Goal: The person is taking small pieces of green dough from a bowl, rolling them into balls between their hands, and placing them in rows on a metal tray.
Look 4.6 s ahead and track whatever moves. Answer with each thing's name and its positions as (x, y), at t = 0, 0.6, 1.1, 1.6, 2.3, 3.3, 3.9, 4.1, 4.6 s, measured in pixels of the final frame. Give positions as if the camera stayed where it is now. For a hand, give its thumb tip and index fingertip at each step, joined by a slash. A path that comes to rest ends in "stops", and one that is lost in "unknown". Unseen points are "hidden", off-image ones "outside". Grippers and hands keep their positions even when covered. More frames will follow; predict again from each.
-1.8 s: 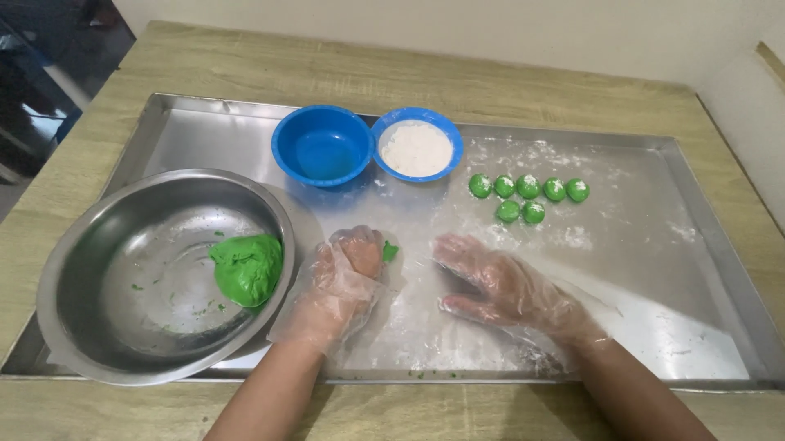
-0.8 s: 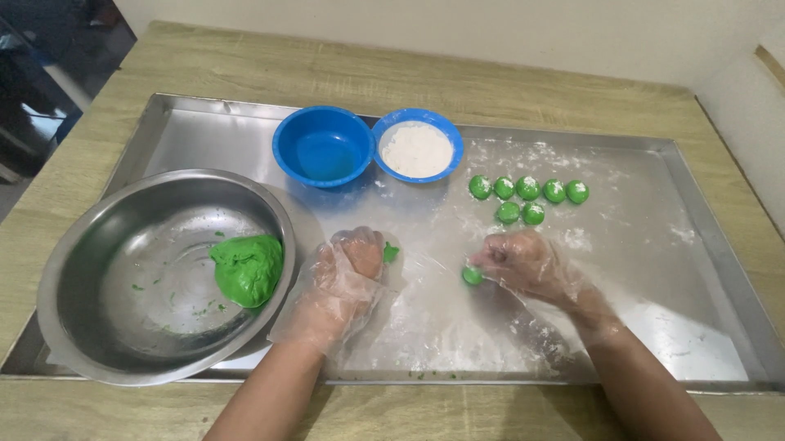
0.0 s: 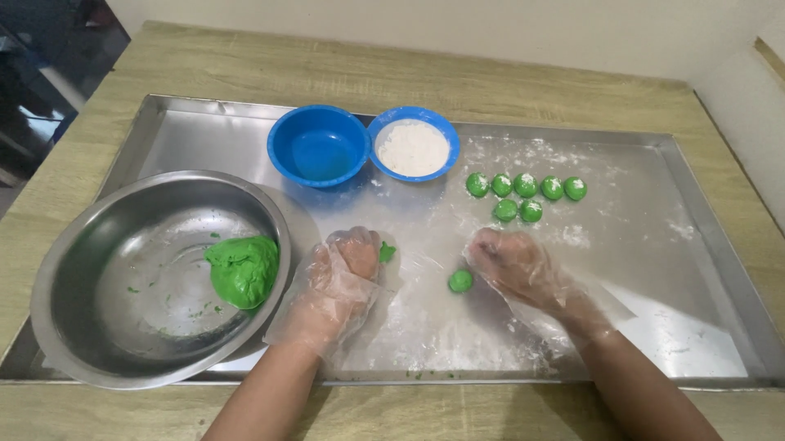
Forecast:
small green dough ball: (460, 282) (443, 296) (435, 305) (438, 291) (442, 281) (469, 250) (467, 277) (469, 273) (478, 256)
right hand: (475, 249)/(481, 260) (456, 275)/(447, 276) (434, 309)/(445, 290) (446, 287)/(458, 281) (448, 286)/(432, 269) (479, 251)/(460, 238) (473, 251)/(455, 240) (448, 280)/(441, 259) (484, 236)/(486, 234)

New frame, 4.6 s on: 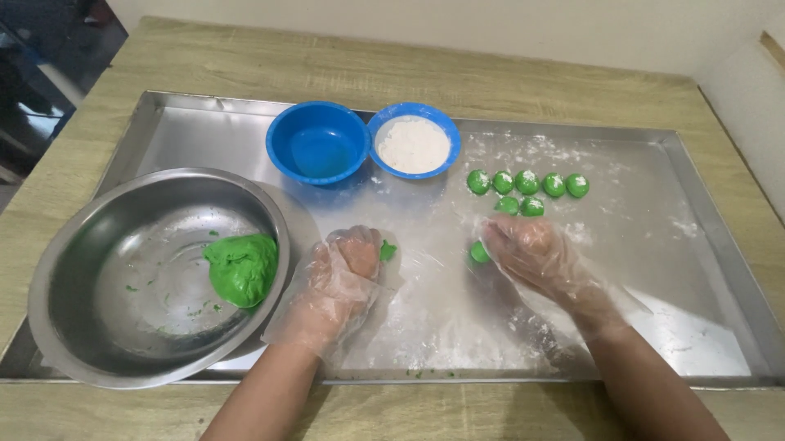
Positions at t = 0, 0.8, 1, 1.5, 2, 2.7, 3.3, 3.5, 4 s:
small green dough ball: (480, 252) (442, 276) (441, 273) (437, 274) (441, 273) (441, 272) (459, 245) (460, 247) (451, 263)
left hand: (372, 261)/(363, 252) (368, 259)/(358, 250) (367, 259)/(358, 251) (373, 262)/(364, 256) (376, 258)/(363, 253) (374, 259)/(364, 254) (402, 263)/(390, 228) (443, 277)/(443, 238) (453, 280)/(461, 242)
right hand: (486, 233)/(488, 230) (457, 267)/(438, 257) (465, 248)/(454, 245) (453, 269)/(437, 257) (458, 279)/(425, 255) (444, 278)/(427, 264) (461, 256)/(450, 232) (465, 250)/(450, 227) (466, 260)/(444, 230)

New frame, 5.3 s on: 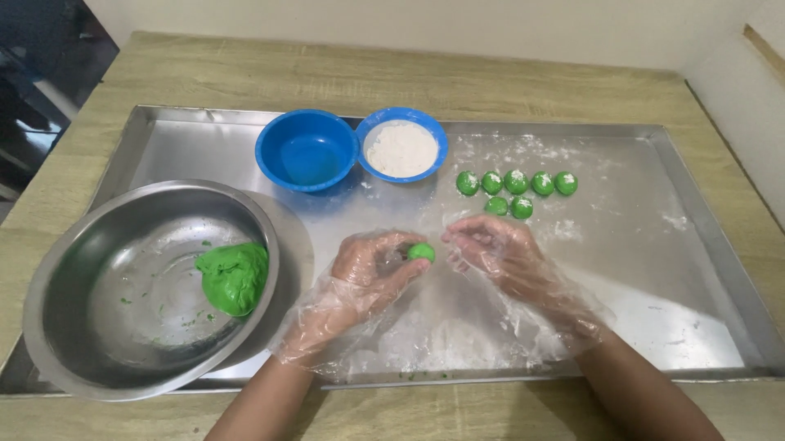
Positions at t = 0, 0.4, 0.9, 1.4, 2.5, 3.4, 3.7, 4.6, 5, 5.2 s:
small green dough ball: (421, 255) (436, 255) (486, 201) (483, 203) (479, 203) (486, 206) (487, 209) (486, 208) (475, 210) (475, 210)
left hand: (432, 263)/(431, 242) (442, 266)/(441, 243) (495, 206)/(479, 195) (475, 193)/(461, 203) (490, 210)/(469, 205) (478, 225)/(489, 200) (475, 224)/(493, 196) (478, 221)/(497, 186) (432, 204)/(421, 192) (393, 243)/(378, 223)
right hand: (456, 240)/(449, 229) (536, 209)/(537, 200) (543, 226)/(543, 219) (545, 224)/(541, 216) (543, 227)/(540, 222) (543, 233)/(541, 232) (545, 238)/(543, 237) (543, 250)/(542, 250) (532, 241)/(532, 241) (496, 228)/(496, 229)

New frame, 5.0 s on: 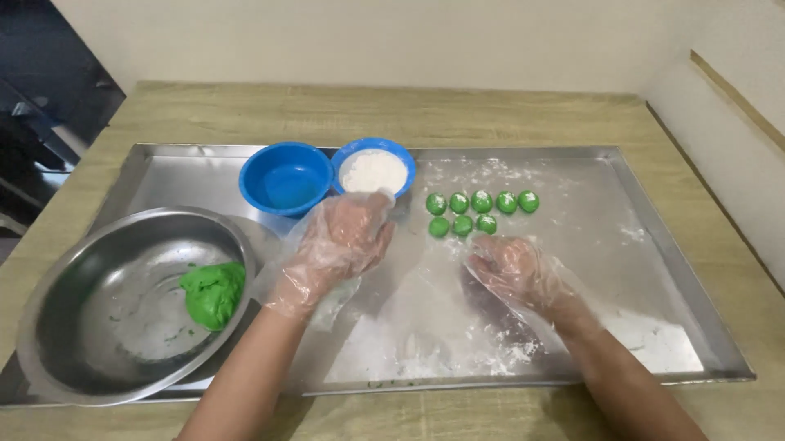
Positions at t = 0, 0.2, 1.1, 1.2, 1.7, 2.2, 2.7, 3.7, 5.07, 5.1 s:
irregular piece of green dough: (335, 276) (335, 276) (335, 276) (335, 276) (335, 276) (335, 276) (335, 276) (340, 272) (386, 253) (386, 254)
left hand: (388, 225)/(380, 215) (359, 263)/(347, 246) (331, 288)/(321, 287) (332, 291)/(322, 291) (330, 289)/(324, 290) (331, 287)/(327, 283) (337, 290)/(332, 286) (360, 282)/(353, 266) (390, 272)/(387, 247) (390, 272)/(388, 247)
right hand: (499, 260)/(499, 260) (464, 249)/(465, 250) (371, 196)/(373, 195) (372, 194)/(372, 195) (455, 225)/(441, 217) (451, 245)/(444, 246) (425, 219)/(441, 226) (366, 189)/(393, 197) (400, 266)/(392, 238) (400, 269)/(391, 238)

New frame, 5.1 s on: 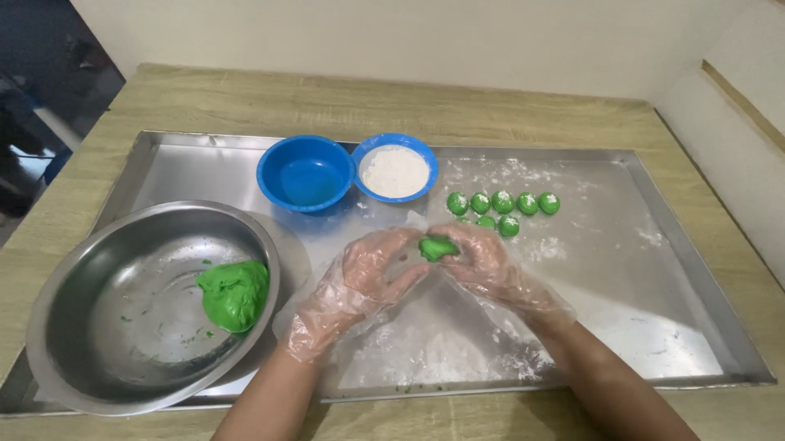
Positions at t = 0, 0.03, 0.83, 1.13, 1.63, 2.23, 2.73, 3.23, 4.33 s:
irregular piece of green dough: (437, 247) (436, 249) (437, 255) (441, 258) (432, 259) (424, 243) (423, 249) (434, 284) (459, 271)
left hand: (428, 267)/(423, 241) (428, 267)/(425, 241) (437, 272)/(429, 224) (434, 274)/(442, 228) (426, 265)/(425, 248) (426, 255)/(407, 233) (415, 253)/(416, 247) (421, 264)/(434, 267) (383, 218)/(405, 263)
right hand: (432, 260)/(424, 232) (431, 263)/(422, 232) (436, 259)/(436, 235) (434, 253)/(435, 232) (434, 264)/(423, 240) (428, 256)/(430, 224) (432, 254)/(429, 215) (393, 312)/(410, 232) (427, 273)/(433, 264)

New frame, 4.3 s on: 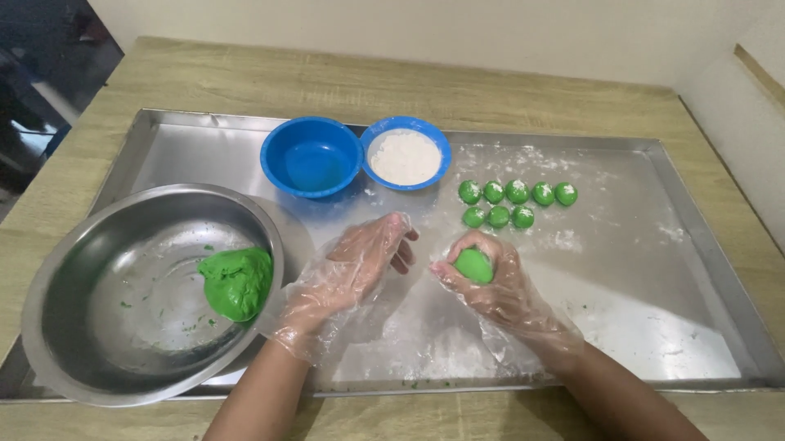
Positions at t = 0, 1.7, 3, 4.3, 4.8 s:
irregular piece of green dough: (473, 266) (477, 259) (425, 250) (425, 255) (425, 248)
left hand: (396, 209)/(416, 256) (387, 225)/(391, 211) (440, 254)/(437, 245) (426, 268)/(413, 246) (409, 253)/(399, 243)
right hand: (439, 266)/(446, 257) (448, 236)/(435, 274) (432, 264)/(432, 239) (438, 261)/(443, 239) (442, 256)/(452, 231)

